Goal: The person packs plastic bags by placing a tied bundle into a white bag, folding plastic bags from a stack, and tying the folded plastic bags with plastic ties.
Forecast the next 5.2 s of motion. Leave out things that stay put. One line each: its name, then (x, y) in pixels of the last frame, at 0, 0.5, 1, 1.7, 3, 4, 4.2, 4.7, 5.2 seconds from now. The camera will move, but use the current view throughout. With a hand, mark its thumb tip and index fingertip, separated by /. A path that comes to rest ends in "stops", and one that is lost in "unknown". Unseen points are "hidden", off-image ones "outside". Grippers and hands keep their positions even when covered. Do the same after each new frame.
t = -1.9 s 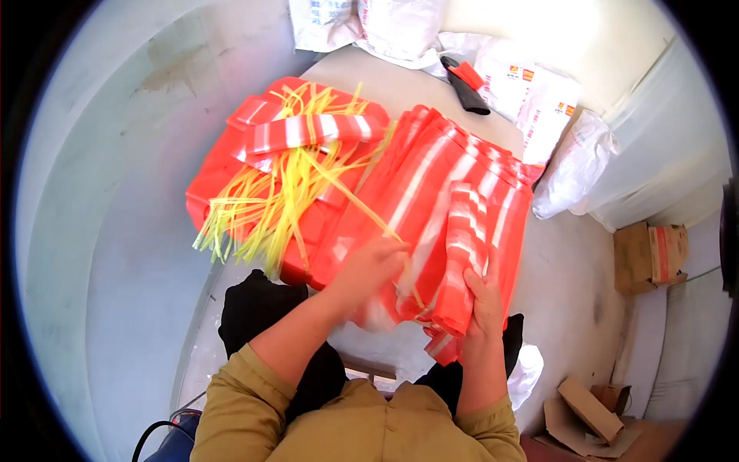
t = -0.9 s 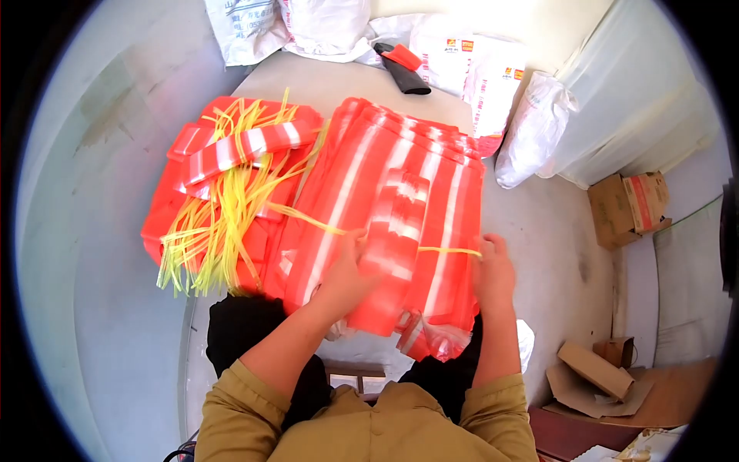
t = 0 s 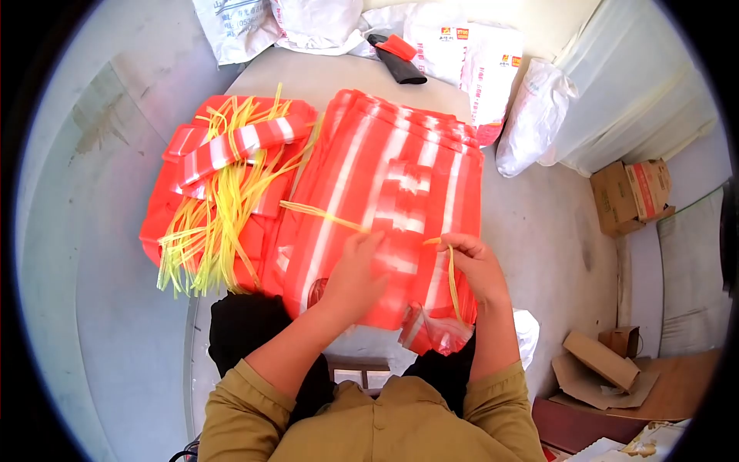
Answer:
yellow plastic tie: (387, 234) (381, 229) (383, 221) (382, 228) (402, 232) (397, 236) (396, 234) (399, 235) (405, 234)
left hand: (387, 277)/(380, 235) (386, 268)/(389, 246) (338, 232)/(336, 221) (382, 245)/(396, 223) (389, 232)/(388, 227) (380, 232)/(372, 234) (392, 235)/(385, 234) (386, 240)/(394, 216) (390, 236)/(390, 229)
right hand: (448, 249)/(440, 242) (401, 231)/(393, 223) (392, 232)/(389, 225) (390, 240)/(388, 235) (415, 234)/(414, 223) (410, 231)/(403, 240) (400, 238)/(398, 234) stops

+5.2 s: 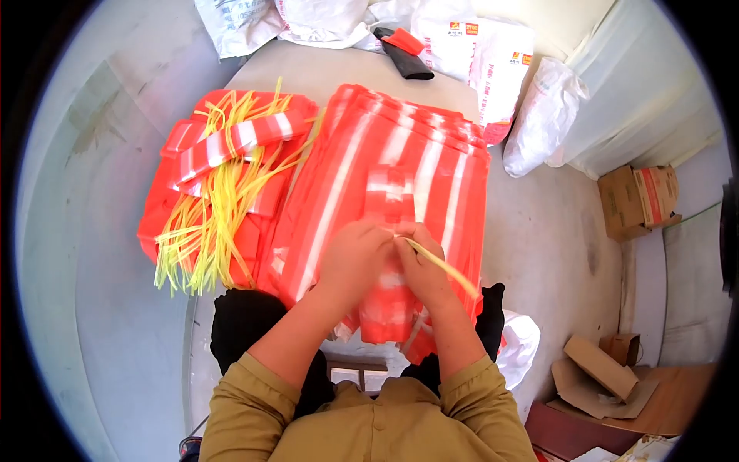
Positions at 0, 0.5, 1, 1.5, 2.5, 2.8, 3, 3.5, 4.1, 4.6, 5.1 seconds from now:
folded red-and-white striped bag bundle: (389, 246) (389, 246) (389, 246) (389, 246) (393, 249) (393, 250) (381, 246) (398, 258) (432, 248) (474, 321) (503, 377)
yellow plastic tie: (404, 240) (392, 234) (392, 233) (391, 240) (390, 248) (390, 248) (371, 244) (390, 260) (439, 246) (485, 320) (508, 376)
left hand: (388, 242)/(388, 235) (383, 241)/(380, 241) (386, 244)/(382, 240) (382, 246)/(382, 241) (367, 233)/(361, 221) (377, 269)/(370, 254) (370, 257)/(375, 250) (392, 275)/(396, 258) (418, 310)/(417, 283) (445, 403)/(448, 387) (447, 406)/(453, 392)
right hand: (398, 239)/(397, 237) (389, 246)/(391, 236) (398, 241)/(390, 226) (397, 247)/(394, 232) (417, 258)/(425, 241) (413, 256)/(422, 228) (399, 272)/(395, 233) (413, 259)/(435, 224) (449, 260)/(471, 236) (489, 370)/(499, 329) (502, 395)/(511, 378)

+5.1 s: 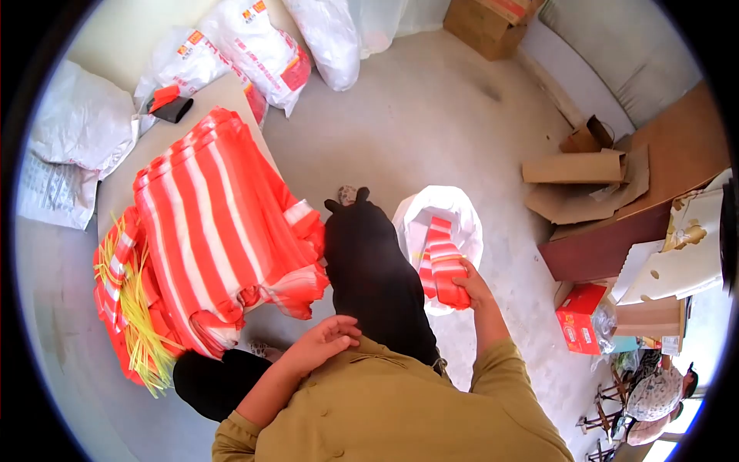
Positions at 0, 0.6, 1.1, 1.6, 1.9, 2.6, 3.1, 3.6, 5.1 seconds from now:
folded red-and-white striped bag bundle: (445, 260) (420, 256) (415, 256) (418, 252) stops
yellow plastic tie: (446, 256) (420, 259) (415, 257) (418, 252) stops
open white woven sack: (439, 246) (439, 246) (439, 246) (439, 246) (441, 243) (441, 243) (439, 241) (437, 235) (440, 230)
left hand: (349, 339)/(355, 321) (359, 328)/(358, 323) stops
right hand: (450, 279)/(454, 255) (421, 273)/(423, 266) (406, 287)/(411, 283) (412, 289)/(418, 285) (433, 286)/(445, 279) (433, 291)/(442, 271) (407, 285)/(405, 283) (393, 273)/(393, 273) (423, 302)/(426, 289)

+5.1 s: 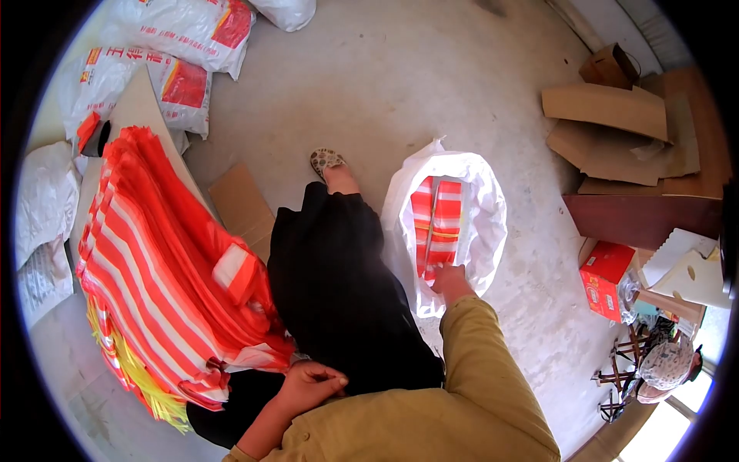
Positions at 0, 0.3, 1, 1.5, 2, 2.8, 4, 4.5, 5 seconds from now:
left hand: (343, 379)/(345, 378) (343, 380)/(346, 379) (343, 379)/(345, 379) (337, 401)/(338, 387) (227, 427)/(223, 429) (212, 436)/(211, 443) stops
right hand: (431, 283)/(434, 265) (440, 284)/(444, 280) (420, 273)/(417, 269) (417, 248)/(415, 235) (288, 250)/(280, 234) (281, 282)/(280, 269) (197, 387)/(171, 364) (162, 337)/(137, 319) (122, 324)/(99, 303)

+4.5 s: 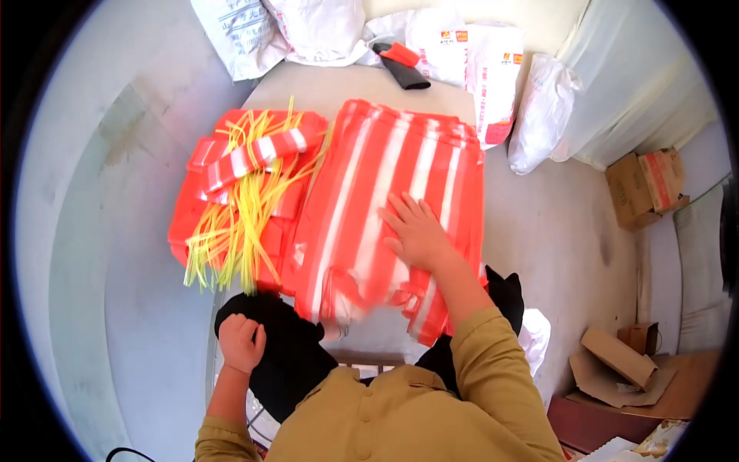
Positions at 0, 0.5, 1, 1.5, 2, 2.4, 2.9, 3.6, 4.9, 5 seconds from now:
left hand: (260, 326)/(255, 332) (265, 325)/(260, 330) (277, 323)/(269, 326) (275, 325)/(267, 329) (263, 331)/(256, 335) (259, 332)/(252, 337) (256, 332)/(250, 336) stops
right hand: (387, 240)/(382, 207) (372, 191)/(376, 156) (360, 154)/(365, 126) (411, 173)/(417, 134) (549, 259)/(553, 259) (537, 257)/(534, 253) (516, 273)/(516, 269) (505, 268)/(506, 260) (472, 256)/(471, 246) (470, 255)/(468, 246)

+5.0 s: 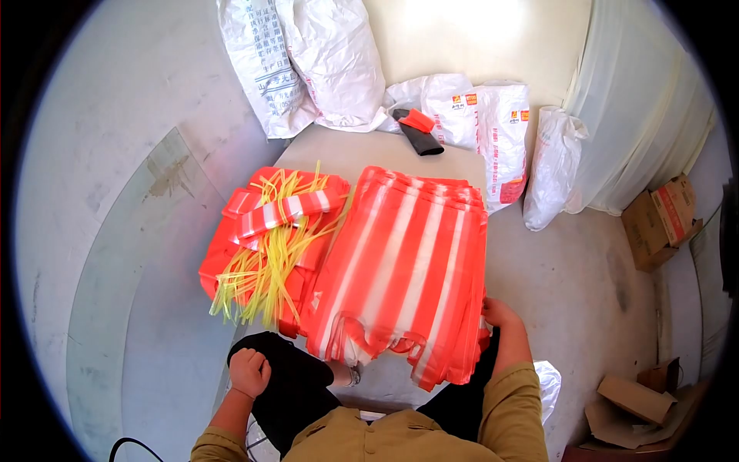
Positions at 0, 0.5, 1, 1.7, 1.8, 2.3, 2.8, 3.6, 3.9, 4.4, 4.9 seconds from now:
right hand: (477, 310)/(476, 302) (474, 311)/(475, 303) (484, 317)/(484, 304) (485, 317)/(485, 302) (485, 317)/(484, 302) (476, 313)/(476, 302) (472, 307)/(473, 303) (396, 347)/(387, 341) (397, 340)/(379, 327) (394, 317)/(391, 317) (389, 326)/(385, 317)

